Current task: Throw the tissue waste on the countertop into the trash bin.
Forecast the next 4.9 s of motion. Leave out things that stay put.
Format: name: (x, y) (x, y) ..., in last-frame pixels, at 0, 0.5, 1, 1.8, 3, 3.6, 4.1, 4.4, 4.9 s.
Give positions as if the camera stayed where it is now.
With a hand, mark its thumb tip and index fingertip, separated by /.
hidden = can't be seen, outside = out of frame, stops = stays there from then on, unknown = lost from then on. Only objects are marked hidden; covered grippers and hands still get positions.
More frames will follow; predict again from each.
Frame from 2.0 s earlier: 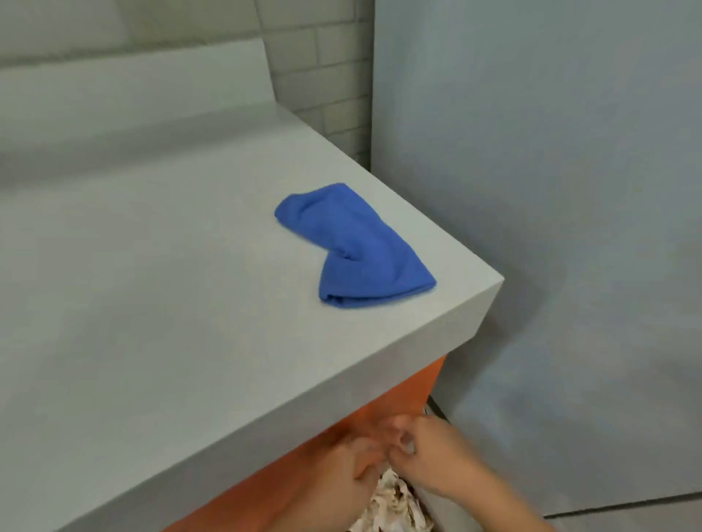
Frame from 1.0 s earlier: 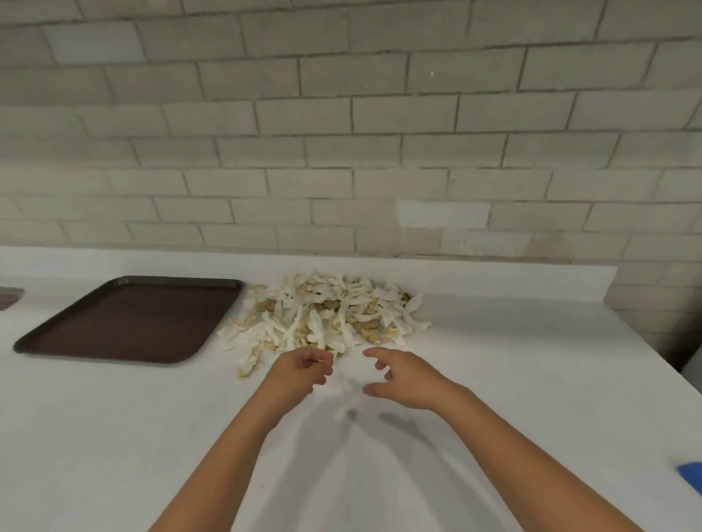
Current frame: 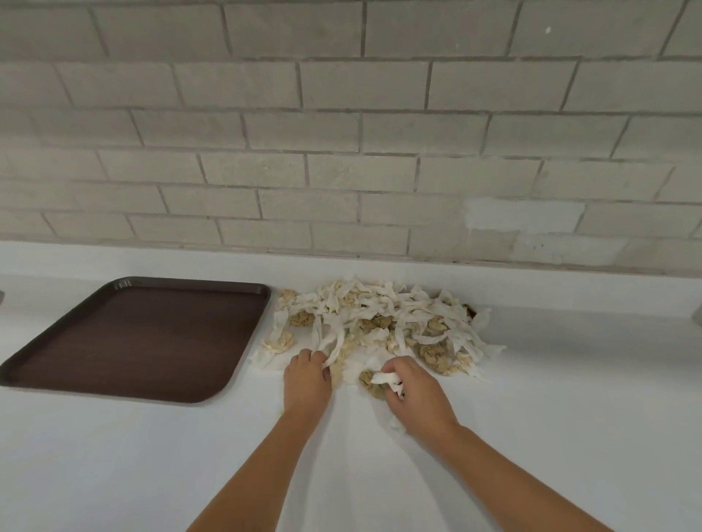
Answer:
handful of white tissue scraps: (325, 362) (299, 342) (299, 339) (266, 387) (346, 421) outside outside outside outside
handful of white and brown tissue: (381, 383) (355, 391) (365, 385) (295, 345) (467, 419) outside outside outside outside
left hand: (322, 368)/(322, 359) (288, 336)/(294, 340) (302, 345)/(293, 344) (251, 392)/(261, 362) (347, 412)/(342, 434) outside outside outside outside
right hand: (386, 383)/(383, 369) (341, 394)/(352, 391) (355, 387)/(355, 374) (283, 344)/(289, 324) (453, 406)/(460, 401) outside outside outside outside

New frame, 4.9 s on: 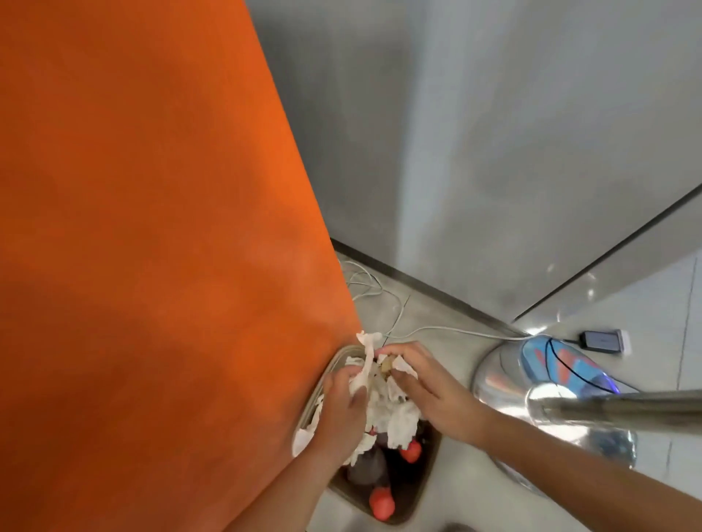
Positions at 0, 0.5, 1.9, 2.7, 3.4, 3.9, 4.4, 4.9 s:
handful of white tissue scraps: (356, 384) (345, 398) hidden hidden hidden hidden hidden hidden
handful of white and brown tissue: (395, 400) (382, 407) hidden hidden hidden hidden hidden hidden
left hand: (358, 391)/(364, 372) (353, 491)/(359, 447) (346, 463)/(339, 408) unknown
right hand: (395, 372)/(373, 355) (415, 437)/(396, 409) (382, 463)/(380, 419) unknown

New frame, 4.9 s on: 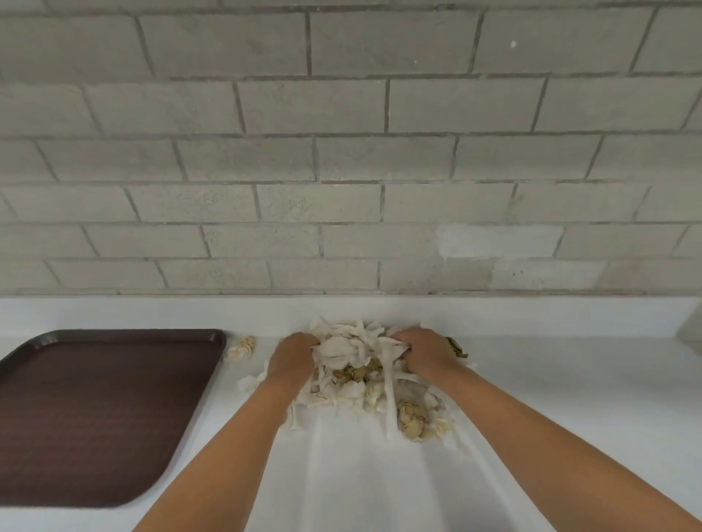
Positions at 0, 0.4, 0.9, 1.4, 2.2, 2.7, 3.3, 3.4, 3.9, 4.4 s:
large clump of shredded tissue: (393, 356) (403, 341) (428, 319) (495, 350) (465, 471) (538, 481) outside outside hidden outside
small clump of white tissue strips: (327, 353) (330, 335) (349, 342) (406, 388) (368, 347) (423, 414) outside outside hidden outside
left hand: (300, 350)/(316, 337) (300, 318)/(316, 316) (346, 311)/(336, 325) (412, 413)/(404, 371) (358, 321)/(380, 322) (431, 398)/(420, 393) outside outside unknown
right hand: (407, 349)/(389, 336) (415, 317)/(396, 298) (429, 278)/(421, 279) (508, 309)/(498, 291) (465, 477)/(467, 467) (554, 470)/(554, 485) outside outside unknown

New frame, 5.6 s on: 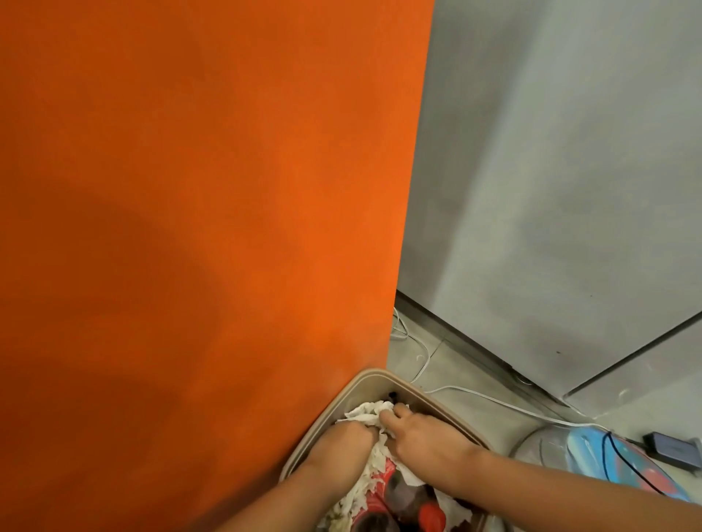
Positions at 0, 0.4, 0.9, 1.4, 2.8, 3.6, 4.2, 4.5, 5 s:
large clump of shredded tissue: (393, 433) (399, 448) hidden hidden hidden hidden hidden hidden hidden
left hand: (359, 438)/(367, 438) (355, 428)/(372, 421) (385, 421)/(379, 375) unknown
right hand: (445, 479)/(436, 472) (422, 464)/(410, 456) (431, 384)/(367, 348) unknown

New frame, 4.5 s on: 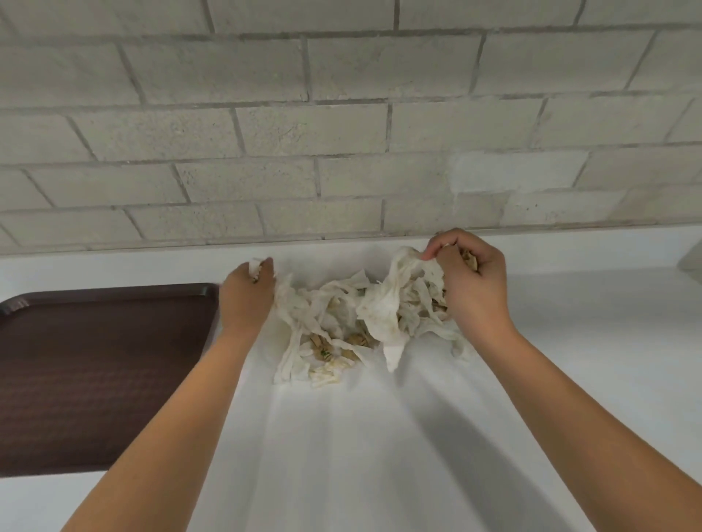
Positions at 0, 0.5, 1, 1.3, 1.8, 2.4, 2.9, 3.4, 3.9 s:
twisted bunch of tissue strips: (367, 307) (341, 360) (368, 417) (394, 433) (459, 476) hidden outside outside outside
left hand: (264, 259)/(262, 283) (283, 225)/(274, 261) (327, 408)/(309, 410) (344, 451)/(325, 442) (382, 451)/(374, 459) outside outside outside outside
right hand: (441, 256)/(425, 260) (352, 420)/(363, 358) (405, 413)/(399, 392) (432, 399)/(419, 405) (477, 407)/(499, 423) outside outside outside outside

